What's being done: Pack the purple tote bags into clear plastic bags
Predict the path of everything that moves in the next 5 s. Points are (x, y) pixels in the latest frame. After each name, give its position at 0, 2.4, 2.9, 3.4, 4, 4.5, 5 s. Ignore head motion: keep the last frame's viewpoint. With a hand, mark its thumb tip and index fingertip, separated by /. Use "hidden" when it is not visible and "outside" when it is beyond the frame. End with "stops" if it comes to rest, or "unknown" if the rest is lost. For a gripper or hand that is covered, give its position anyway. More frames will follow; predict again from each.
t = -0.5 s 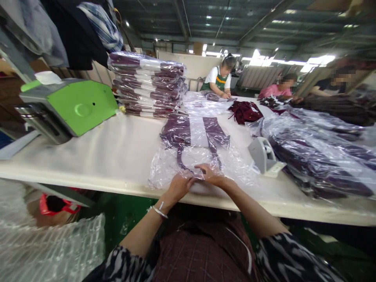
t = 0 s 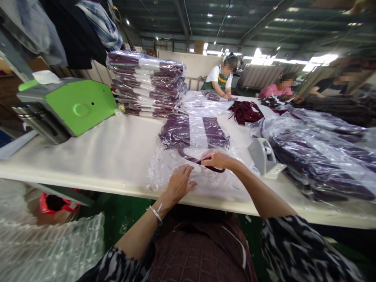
left hand: (193, 181)/(193, 174) (207, 182)/(210, 176) (162, 193)/(151, 178) (126, 189)/(133, 194) (148, 160)/(147, 172) (187, 133)/(187, 136) (186, 141)/(184, 142)
right hand: (203, 164)/(203, 166) (201, 160)/(198, 154) (237, 187)/(236, 180) unknown

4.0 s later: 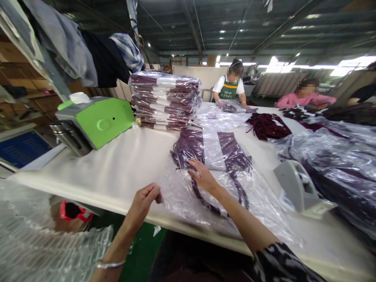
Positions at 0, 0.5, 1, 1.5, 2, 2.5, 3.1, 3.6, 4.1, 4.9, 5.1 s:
purple tote bag in clear plastic bag: (213, 163) (213, 160) (213, 161) (213, 159) (212, 159) (213, 162) (210, 160) (211, 160) (212, 160) (202, 171) (203, 173)
left hand: (162, 185)/(160, 199) (202, 151)/(203, 154) (201, 159)/(199, 159) (201, 157)/(197, 158) (201, 157)/(197, 158) (201, 158)/(198, 159) (201, 158)/(199, 159) (200, 158)/(198, 159) (181, 156)/(170, 149) (216, 221)/(221, 206) (215, 241)/(222, 219)
right hand: (189, 171)/(189, 163) (210, 164)/(212, 160) (228, 159)/(227, 159) (324, 189)/(323, 195) (344, 195)/(346, 197) (328, 213)/(335, 221) (210, 161)/(214, 161) (220, 163)/(225, 160) (240, 163)/(244, 163) (229, 230)/(234, 233) (239, 231)/(241, 216)

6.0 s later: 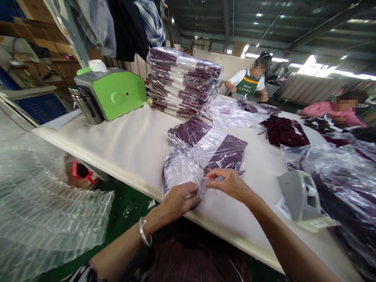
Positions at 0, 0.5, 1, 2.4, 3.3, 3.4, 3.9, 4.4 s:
purple tote bag in clear plastic bag: (203, 155) (205, 164) (205, 165) (201, 156) stops
left hand: (199, 199)/(200, 197) (178, 214)/(193, 198) (198, 211)/(198, 195) (198, 162)/(200, 157) (197, 156)/(195, 157) stops
right hand: (207, 185)/(205, 179) (228, 216)/(223, 218) (232, 236)/(232, 241) (196, 158)/(199, 155) (198, 159)/(200, 154) (198, 159)/(201, 154) (202, 162)/(203, 156) (223, 178)/(223, 172)

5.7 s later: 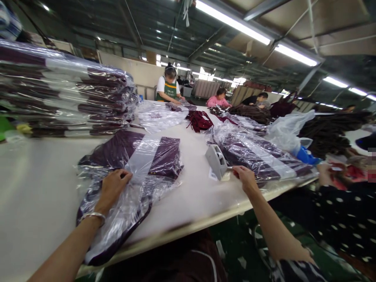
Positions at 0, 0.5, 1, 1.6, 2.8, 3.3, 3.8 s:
left hand: (129, 174)/(128, 177) (128, 176)/(128, 178) (129, 177)/(129, 178) (129, 177)/(127, 179) (129, 177)/(128, 177) (124, 177)/(123, 175) (98, 191)/(100, 190)
right hand: (230, 167)/(231, 170) (169, 179)/(172, 182) unknown

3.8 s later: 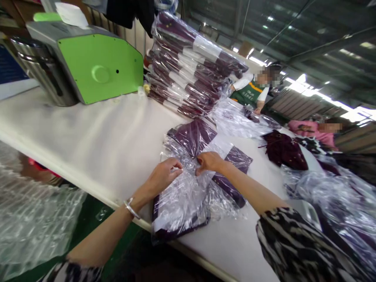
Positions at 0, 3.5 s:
purple tote bag in clear plastic bag: (201, 172) outside
left hand: (180, 170)/(181, 170) outside
right hand: (198, 175)/(201, 166) outside

